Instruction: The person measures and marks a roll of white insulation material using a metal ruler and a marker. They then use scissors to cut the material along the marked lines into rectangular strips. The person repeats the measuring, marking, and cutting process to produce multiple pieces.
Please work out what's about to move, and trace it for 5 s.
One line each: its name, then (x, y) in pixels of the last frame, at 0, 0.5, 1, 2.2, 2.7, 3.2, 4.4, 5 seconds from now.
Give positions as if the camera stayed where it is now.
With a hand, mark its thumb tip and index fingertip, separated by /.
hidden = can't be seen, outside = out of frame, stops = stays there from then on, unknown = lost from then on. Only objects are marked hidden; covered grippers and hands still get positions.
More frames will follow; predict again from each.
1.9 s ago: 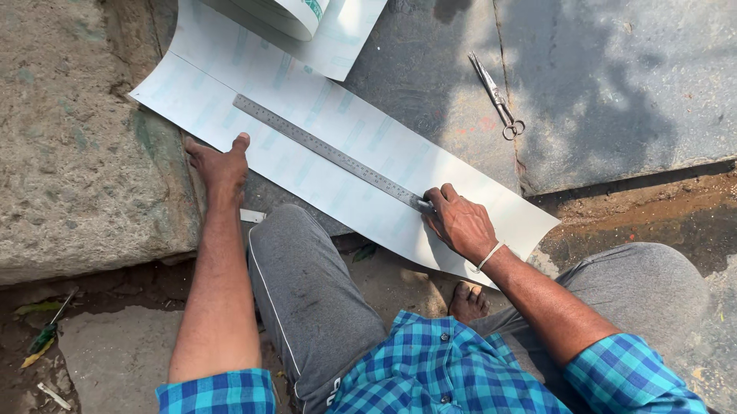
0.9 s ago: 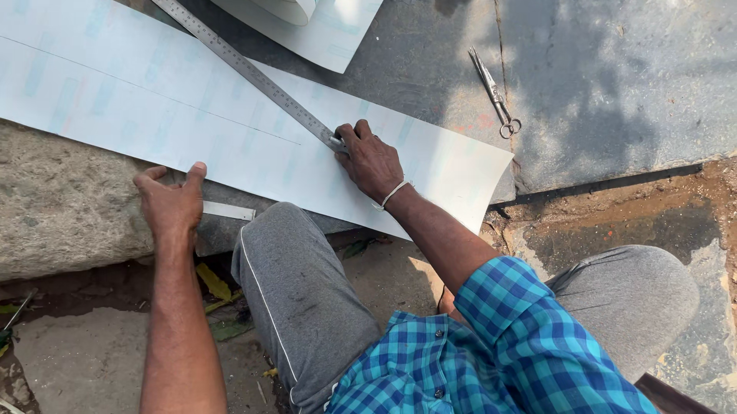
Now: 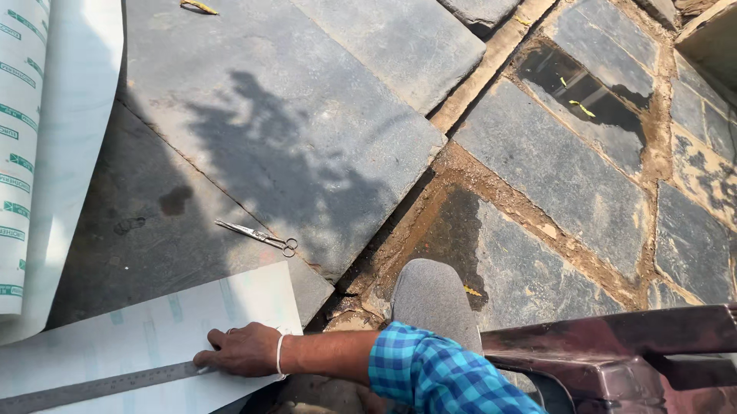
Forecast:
long steel ruler: (127, 382) (225, 352) (231, 350) (211, 362) (206, 363) (207, 360) stops
grey marker pen: hidden hidden (251, 335) (292, 305) stops
right hand: (210, 366)/(187, 363) (258, 338)/(236, 337) (259, 326)/(246, 319) (304, 315)/(301, 299) (303, 318)/(301, 301) (305, 315)/(301, 298) stops

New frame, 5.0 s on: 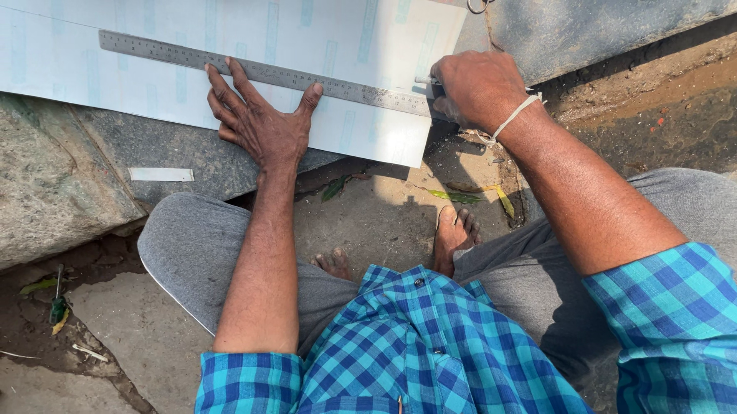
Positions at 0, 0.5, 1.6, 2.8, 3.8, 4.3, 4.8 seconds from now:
long steel ruler: (317, 84) (313, 83) (313, 83) (300, 83) stops
grey marker pen: (426, 80) (426, 81) (426, 45) (385, 74) (394, 67) (390, 77) (387, 81)
right hand: (440, 106)/(446, 83) (440, 106)/(445, 83) (404, 39)/(426, 48) (379, 84)/(373, 71) (386, 74)/(382, 60) (383, 87)/(381, 71) (382, 90)/(376, 77)

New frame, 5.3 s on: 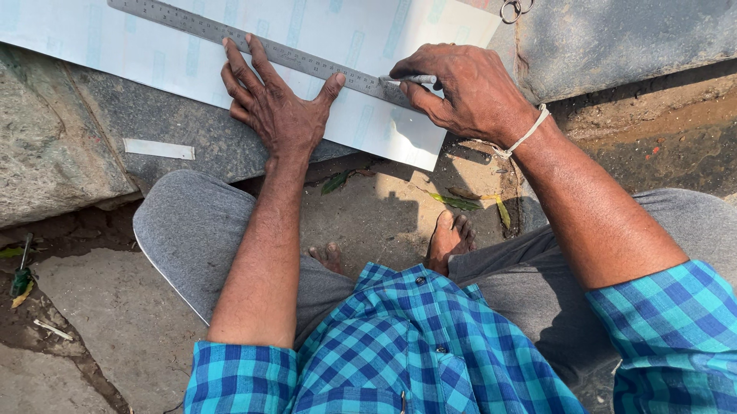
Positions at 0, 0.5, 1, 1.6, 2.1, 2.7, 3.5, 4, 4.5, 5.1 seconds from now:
grey marker pen: (415, 78) (418, 70) (424, 61) (418, 72) (417, 78) (465, 87) (447, 67) outside outside (333, 64)
right hand: (408, 88)/(403, 73) (411, 78)/(407, 63) (417, 69)/(413, 53) (409, 81)/(407, 66) (412, 87)/(407, 75) (465, 96)/(468, 79) (447, 82)/(461, 70) (249, 8)/(263, 4) outside (345, 80)/(344, 57)

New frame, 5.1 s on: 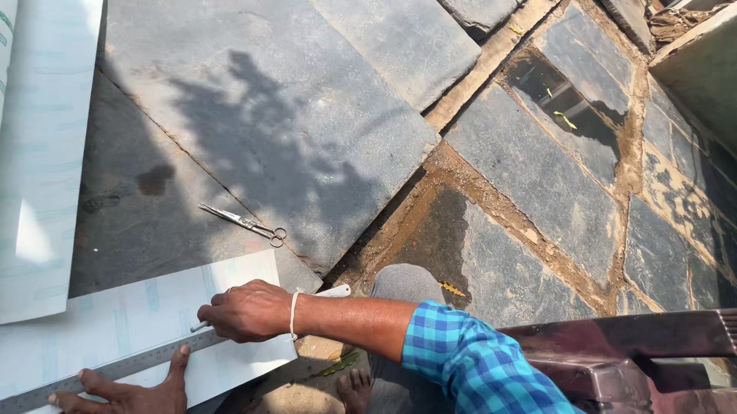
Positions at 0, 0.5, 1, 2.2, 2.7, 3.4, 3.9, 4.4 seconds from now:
long white insulation strip: (138, 339) (156, 331) (147, 346) (217, 238) (254, 236) (270, 219) (278, 210) (278, 210)
long steel ruler: (161, 354) (179, 395) outside outside stops
grey marker pen: (200, 327) (220, 351) (239, 368) (189, 340) (244, 319) (226, 324) (216, 335) (206, 333)
right hand: (216, 330)/(206, 317) (231, 362)/(219, 341) (224, 392)/(216, 380) (190, 340)/(145, 327) (252, 319)/(207, 309) (233, 346)/(207, 318) (232, 356)/(193, 324) (230, 356)/(189, 323)

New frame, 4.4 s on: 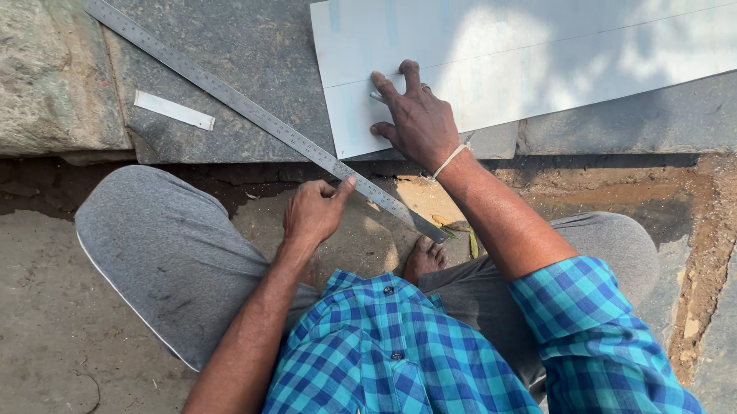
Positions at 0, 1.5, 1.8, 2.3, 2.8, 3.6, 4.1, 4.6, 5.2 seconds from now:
long steel ruler: (265, 120) (341, 98) (377, 86) (364, 57) (384, 107) (403, 117) (405, 96) (403, 93) (399, 81)
grey marker pen: (379, 97) (374, 99) (386, 93) hidden hidden (398, 99) (400, 96) (402, 87) (403, 77)
left hand: (352, 184)/(335, 206) (343, 69)/(343, 80) (384, 71)/(382, 82) (350, 54)/(343, 69) (300, 1)/outside outside outside outside unknown
right hand: (376, 134)/(377, 73) (372, 136)/(375, 75) (396, 104)/(393, 80) (370, 107)/(381, 47) (370, 133)/(373, 75) (379, 135)/(414, 74) (383, 130)/(415, 68) (383, 128)/(415, 66) (381, 115)/(410, 60)

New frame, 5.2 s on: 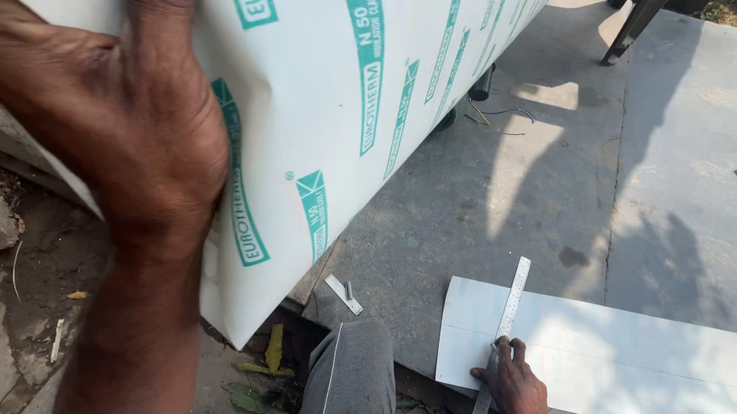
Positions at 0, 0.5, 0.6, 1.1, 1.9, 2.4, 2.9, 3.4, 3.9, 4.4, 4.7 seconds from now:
long white insulation strip: (599, 362) (599, 362) (599, 362) (599, 362) (599, 362) (533, 328) (514, 304) (460, 277) (447, 279) (526, 310) (514, 311)
long steel ruler: (495, 351) (496, 353) (496, 347) (495, 351) (490, 365) (477, 353) stops
grey marker pen: (495, 347) (490, 348) (489, 347) (490, 351) (510, 348) (524, 345) (658, 382) (604, 359) (523, 362) (733, 377) (717, 384)
steel scissors: hidden hidden hidden hidden hidden (612, 340) (612, 340) (589, 347) (497, 348) (700, 357) (682, 364)
roll of white insulation with green print: (346, 103) (298, 54) (307, 74) (323, 81) (347, 200) hidden hidden hidden hidden hidden hidden
left hand: (157, 43)/(154, 45) (316, 133)/(314, 126) (311, 171)/(305, 172) (331, 188)/(329, 183) (425, 318)/(426, 292) (457, 380)/(453, 321) (409, 333)/(406, 280) (447, 340)/(451, 307) (440, 335)/(450, 318) (435, 347)/(449, 333) (445, 357)/(454, 335)
right hand: (471, 369)/(503, 337) (470, 371)/(506, 340) (469, 373)/(505, 341) (468, 376)/(505, 340) (471, 389)/(497, 341) (523, 359)/(532, 345) (642, 371)/(630, 380) (576, 358)/(602, 371) (499, 361)/(504, 348) (688, 354)/(703, 356) (699, 371)/(711, 366)

